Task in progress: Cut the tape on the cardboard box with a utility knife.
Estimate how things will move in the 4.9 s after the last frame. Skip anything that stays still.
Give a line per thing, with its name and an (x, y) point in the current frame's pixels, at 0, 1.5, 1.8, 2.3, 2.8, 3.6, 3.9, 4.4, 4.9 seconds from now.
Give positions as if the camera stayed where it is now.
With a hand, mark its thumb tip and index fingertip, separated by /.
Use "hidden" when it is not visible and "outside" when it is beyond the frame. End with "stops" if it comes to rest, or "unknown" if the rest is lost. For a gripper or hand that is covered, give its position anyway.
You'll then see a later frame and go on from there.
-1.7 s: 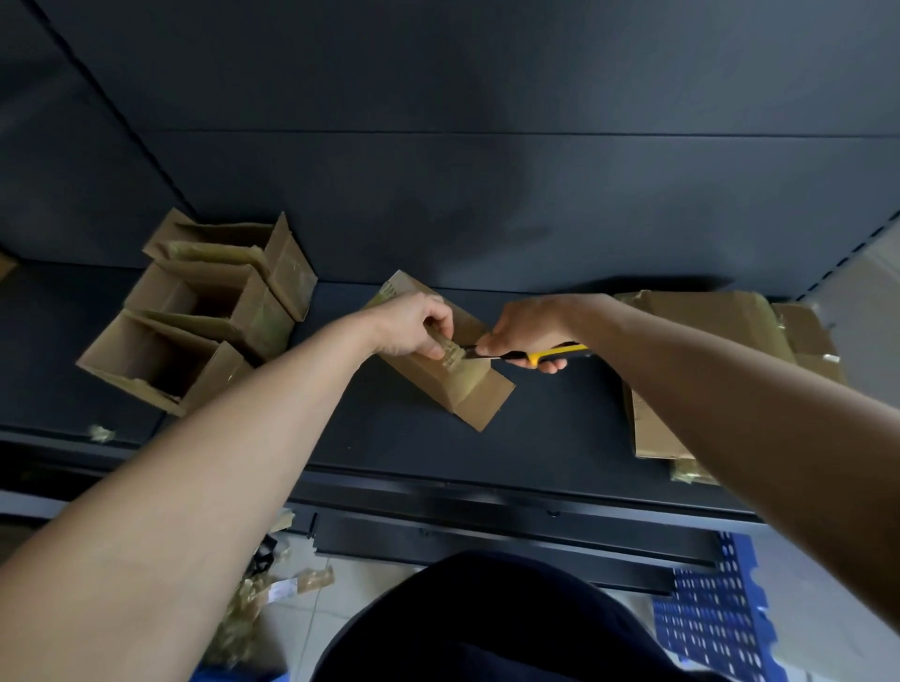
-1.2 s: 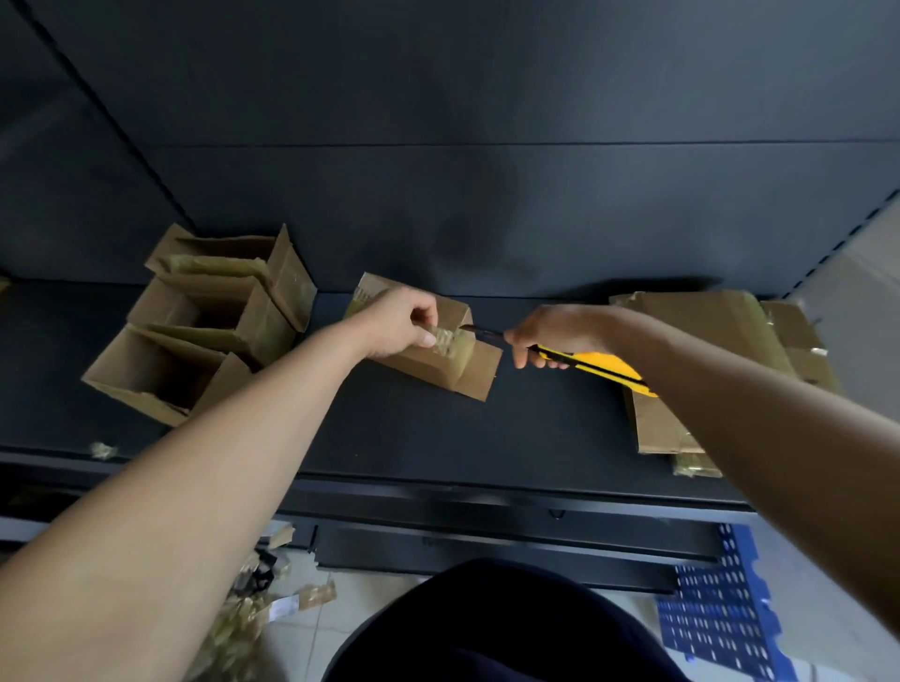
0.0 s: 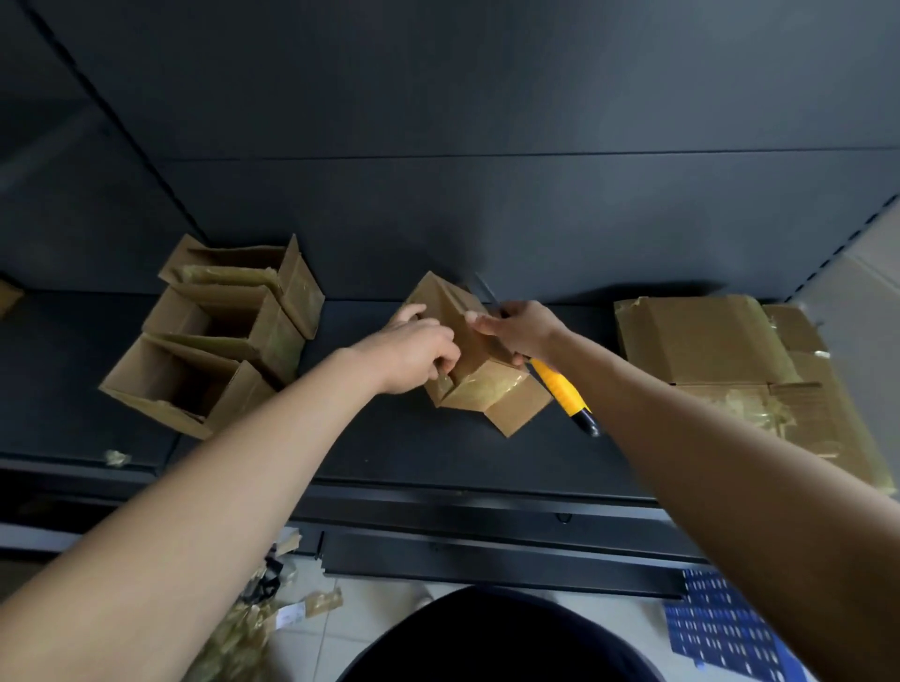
yellow and black utility knife: (551, 380) (537, 327) (568, 279) (552, 340) (570, 368) (551, 385) (551, 376) (559, 360) (556, 408)
small taped cardboard box: (471, 359) (419, 368) (419, 365) (438, 377) (421, 346) (416, 357) (419, 360) (428, 383) (416, 374)
left hand: (433, 366)/(437, 381) (401, 375)/(398, 358) (403, 359)/(395, 354) (413, 360)/(402, 358) (405, 335)/(390, 340) (410, 328)/(396, 322) (394, 327)/(394, 329) (386, 335)/(400, 333) (387, 345)/(369, 330)
right hand: (465, 310)/(490, 332) (483, 333)/(503, 346) (475, 339)/(496, 348) (493, 355)/(515, 362) (492, 327)/(507, 350) (483, 348)/(501, 360) (493, 333)/(493, 336) (505, 330)/(514, 334) (512, 359)/(530, 355)

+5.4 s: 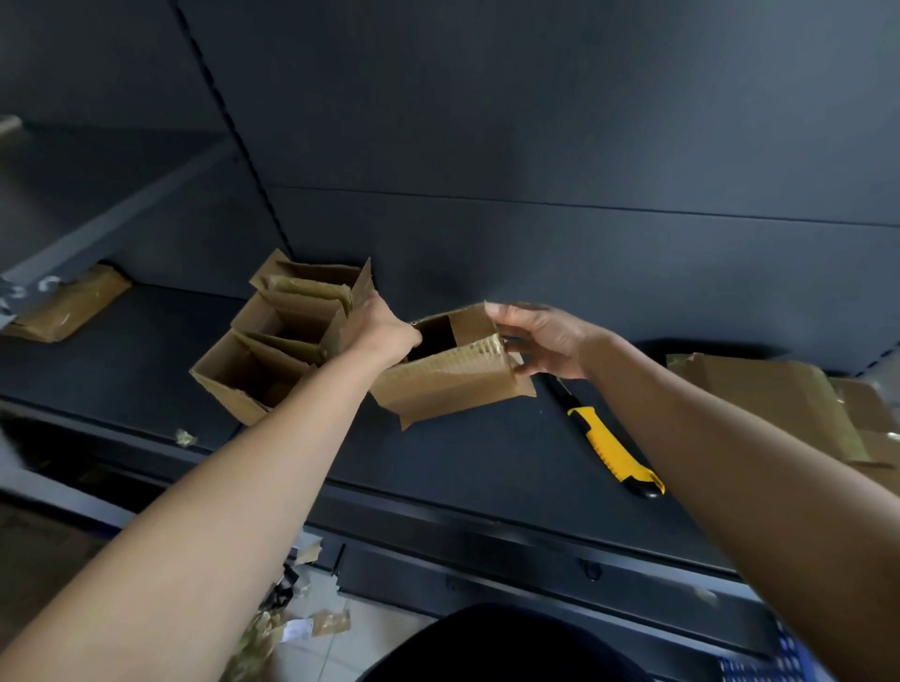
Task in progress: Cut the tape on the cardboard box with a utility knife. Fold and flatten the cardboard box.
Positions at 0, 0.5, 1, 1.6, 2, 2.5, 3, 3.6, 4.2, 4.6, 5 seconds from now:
yellow and black utility knife: (598, 433) (598, 433) (598, 433) (598, 433) (598, 433) (598, 433) (586, 447) (499, 372) (516, 378) (463, 320) (557, 342)
small taped cardboard box: (450, 368) (451, 327) (487, 347) (714, 393) (767, 435) (726, 398) stops
small taped cardboard box: (250, 380) (250, 380) (250, 380) (250, 380) (250, 380) (250, 380) (254, 382) (400, 350) (432, 358) (436, 376) (437, 381)
left hand: (412, 335)/(379, 307) (424, 294)/(395, 265) (397, 293)/(417, 262) (631, 364)/(610, 355) (679, 423)/(659, 396) (499, 348)/(504, 341) (290, 377)/(279, 368) (349, 306)/(346, 311) (398, 293)/(374, 326) (419, 342)/(411, 313) (433, 368)/(413, 318)
right hand: (483, 311)/(480, 319) (478, 309)/(497, 297) (552, 284)/(566, 282) (756, 370)/(772, 373) (807, 414)/(829, 409) (588, 339)/(588, 338) (565, 426)/(561, 404) (451, 311)/(463, 344) (458, 332)/(493, 349) (479, 328)/(493, 333) (450, 342)/(459, 346)

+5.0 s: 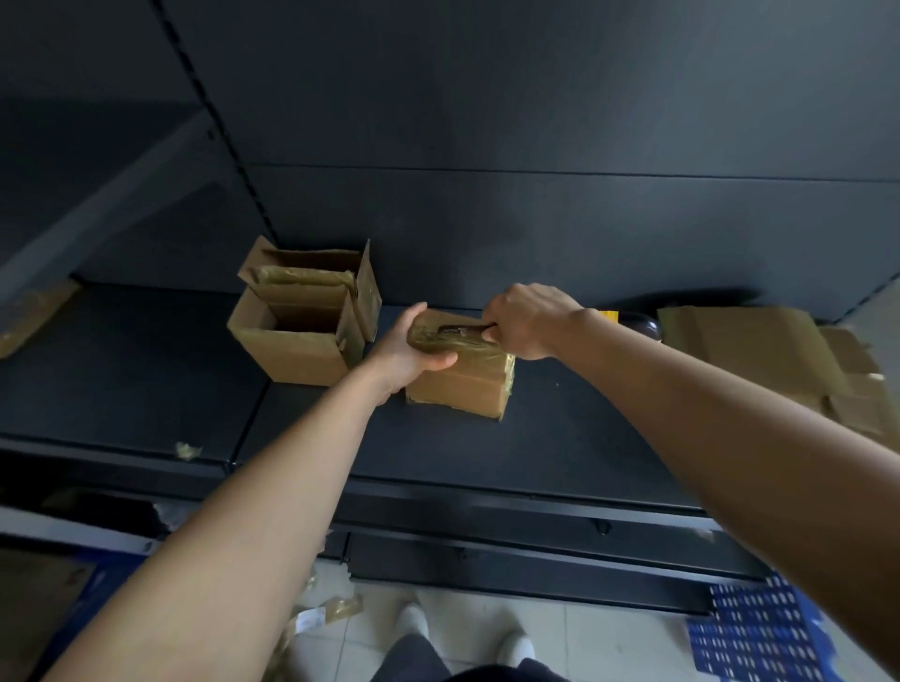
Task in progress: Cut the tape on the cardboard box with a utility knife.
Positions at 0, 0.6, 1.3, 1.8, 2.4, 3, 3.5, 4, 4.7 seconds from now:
yellow and black utility knife: (602, 318) (582, 291) (692, 348) (565, 392) (621, 390) (644, 293) (748, 318) (634, 432) (689, 426)
small taped cardboard box: (461, 366) (467, 364) (474, 362) (495, 357) (501, 364) (508, 379) (510, 375) (514, 385) (505, 374)
left hand: (460, 352)/(428, 302) (463, 353)/(437, 296) (462, 345)/(456, 287) (450, 330)/(460, 287) (482, 374)/(486, 301) (474, 378)/(493, 342) (470, 377)/(487, 342) (527, 389)/(534, 346) (535, 364)/(525, 349)
right hand: (479, 325)/(484, 328) (510, 323)/(511, 322) (580, 351)/(585, 371) (539, 331)/(530, 342) (575, 333)/(577, 349) (555, 320)/(547, 326) (640, 343)/(626, 347) (583, 365)/(582, 382) (609, 413)/(631, 430)

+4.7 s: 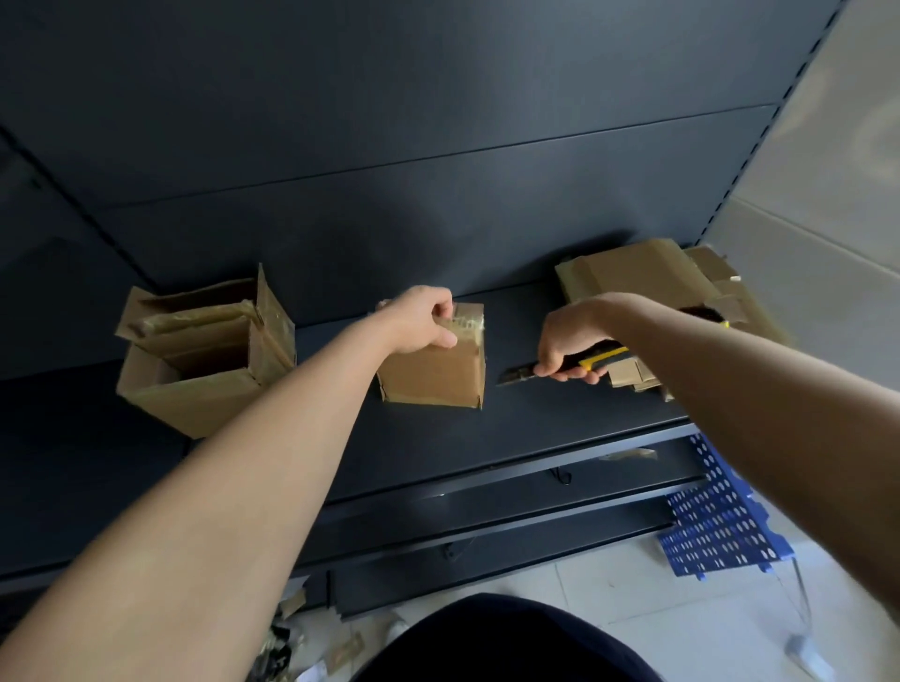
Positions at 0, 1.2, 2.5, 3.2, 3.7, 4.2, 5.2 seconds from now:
yellow and black utility knife: (602, 356) (577, 369) (470, 355) (503, 379) (503, 379) (505, 369) (501, 337)
small taped cardboard box: (433, 359) (425, 370) (397, 382) (391, 381) (420, 359) (382, 355) (386, 349)
left hand: (458, 340)/(444, 329) (426, 331)/(447, 316) (383, 343)/(365, 328) (383, 337)/(363, 334) (387, 359)/(406, 330) (407, 336)/(400, 334) (399, 339)/(399, 341)
right hand: (536, 367)/(558, 376) (503, 361)/(524, 370) (478, 359)/(493, 357) (414, 327)/(413, 326) (416, 262)/(415, 284) (513, 375)/(523, 358) (465, 326)/(488, 346)

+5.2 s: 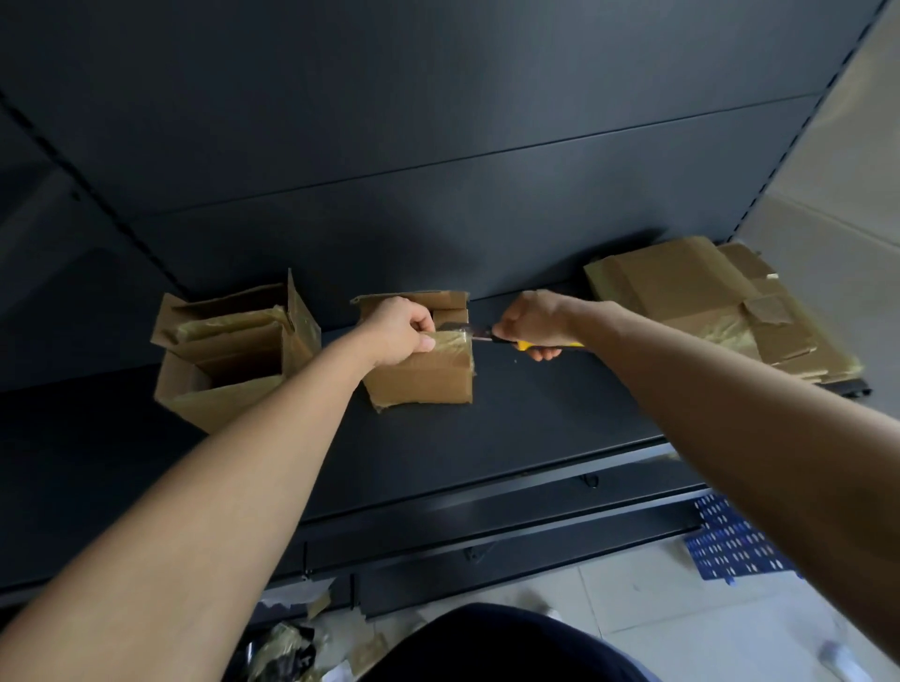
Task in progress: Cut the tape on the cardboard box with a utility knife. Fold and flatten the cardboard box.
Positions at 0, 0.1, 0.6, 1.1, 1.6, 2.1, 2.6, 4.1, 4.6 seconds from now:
yellow and black utility knife: (541, 343) (553, 350) (552, 393) (529, 396) stops
small taped cardboard box: (419, 354) (410, 346) (418, 349) (420, 350) (457, 291) (497, 292) (581, 290) (694, 220) (665, 287)
left hand: (432, 345)/(433, 346) (423, 337)/(425, 338) (411, 339)/(408, 331) (406, 365)/(429, 325) (444, 283)/(439, 272) (491, 264)/(480, 263) (504, 239)/(538, 266) (561, 204)/(580, 211) (602, 278)/(575, 250)
right hand: (499, 331)/(523, 351) (497, 340)/(524, 362) (511, 350)/(523, 354) (472, 305)/(483, 339) (507, 252)/(513, 251) (536, 232)/(542, 233) (597, 225)/(594, 232) (758, 131)/(659, 207) (698, 265)/(686, 231)

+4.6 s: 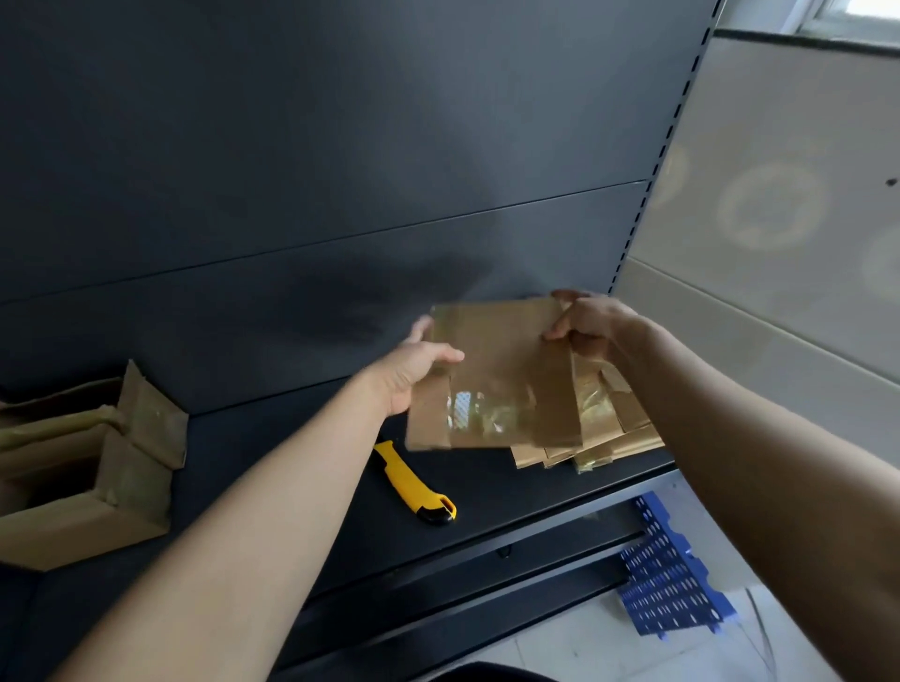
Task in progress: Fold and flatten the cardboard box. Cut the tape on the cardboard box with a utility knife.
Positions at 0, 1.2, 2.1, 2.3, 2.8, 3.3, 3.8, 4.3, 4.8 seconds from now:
yellow and black utility knife: (406, 478) (402, 473) (345, 457) (347, 456) (305, 441) (335, 372) (322, 393) (400, 355) (362, 444)
small taped cardboard box: (495, 374) (457, 395) stops
small taped cardboard box: (82, 503) (62, 498) (283, 439) (279, 434) (273, 451) (277, 450) (276, 451) (279, 447) (293, 482)
left hand: (457, 357)/(439, 325) (135, 442)/(77, 426) (177, 469)/(172, 482) (161, 404)/(162, 436) (213, 454)/(189, 412) (217, 457)/(191, 404) (217, 454)/(194, 398) (208, 458)/(189, 410) (291, 455)/(229, 408)
right hand: (549, 339)/(542, 304) (369, 462)/(384, 435) (263, 426)/(297, 436) (252, 420)/(295, 431) (233, 427)/(253, 440) (247, 402)/(259, 408) (261, 429)/(262, 418) (317, 390)/(336, 395) (314, 398)/(323, 428)

